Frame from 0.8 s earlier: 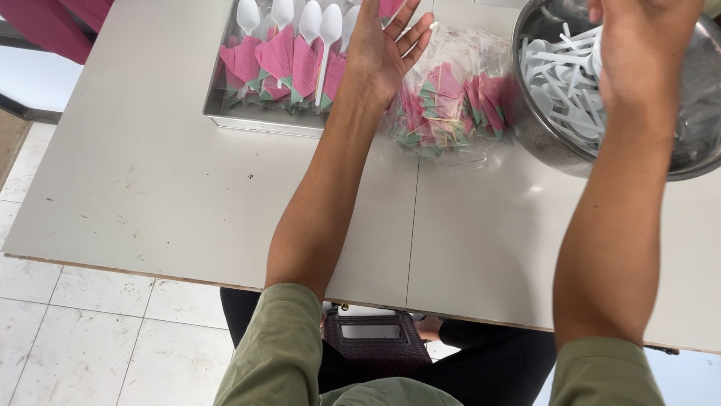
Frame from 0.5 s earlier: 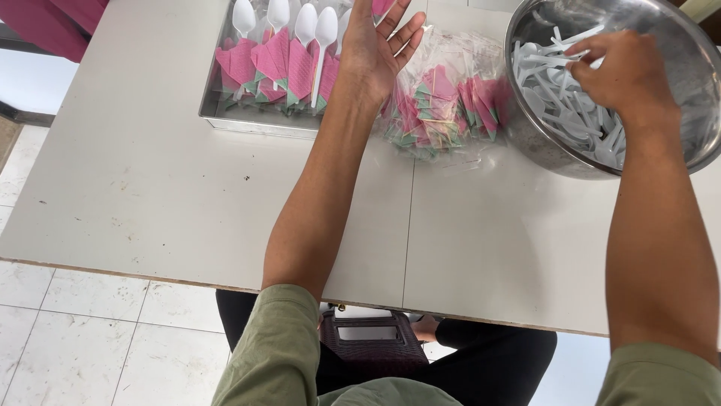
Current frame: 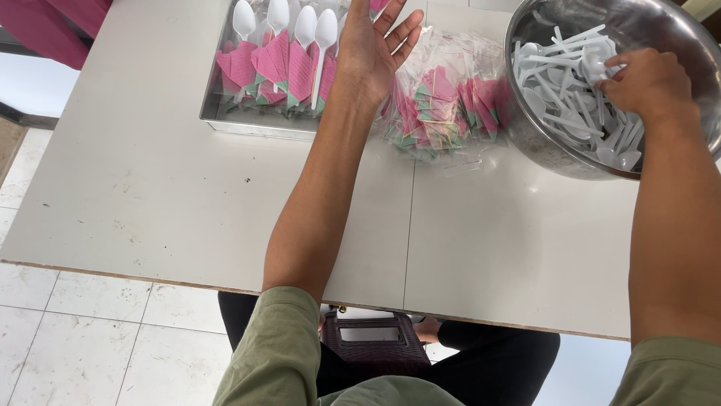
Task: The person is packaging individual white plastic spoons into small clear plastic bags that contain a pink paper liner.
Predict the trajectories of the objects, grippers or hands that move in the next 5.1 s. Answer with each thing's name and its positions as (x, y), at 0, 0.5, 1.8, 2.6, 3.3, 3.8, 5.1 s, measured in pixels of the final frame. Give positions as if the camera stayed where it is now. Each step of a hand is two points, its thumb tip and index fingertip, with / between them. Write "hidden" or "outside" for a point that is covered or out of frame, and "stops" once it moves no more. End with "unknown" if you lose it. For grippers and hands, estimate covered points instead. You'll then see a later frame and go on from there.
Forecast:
clear plastic bag with pink liner: (379, 6) outside outside outside (367, 41) (326, 54) (350, 48)
white plastic spoon: (597, 68) (615, 45) outside outside (377, 21) (321, 29) (334, 23)
right hand: (597, 83)/(606, 66) (604, 63)/(621, 56) outside/(615, 4) outside/(560, 10) (566, 36)/(568, 22) (605, 82)/(611, 64) (581, 70)/(574, 44)

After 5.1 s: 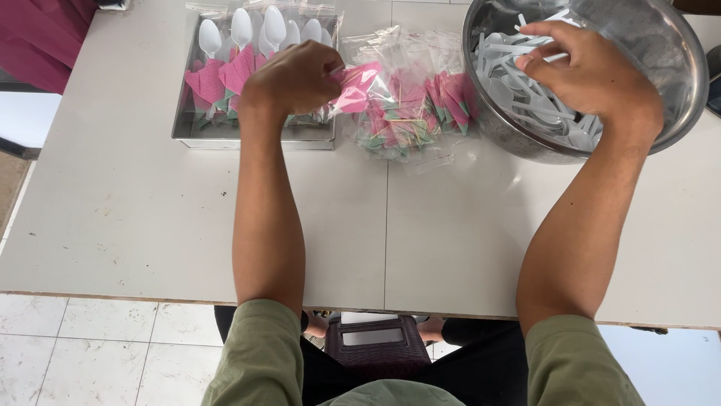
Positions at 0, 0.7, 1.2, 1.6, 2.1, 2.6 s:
clear plastic bag with pink liner: (360, 87) (402, 103) (410, 79) (415, 37) (396, 104) (400, 79)
left hand: (318, 86)/(319, 80) (372, 123)/(369, 111) (429, 40)/(429, 62) (432, 42)/(413, 41) (433, 55)/(412, 49) (423, 53)/(426, 65)
right hand: (525, 62)/(519, 37) (462, 40)/(472, 33) (468, 18)/(473, 24) (484, 5)/(500, 27) (478, 43)/(459, 43) (517, 16)/(475, 15)

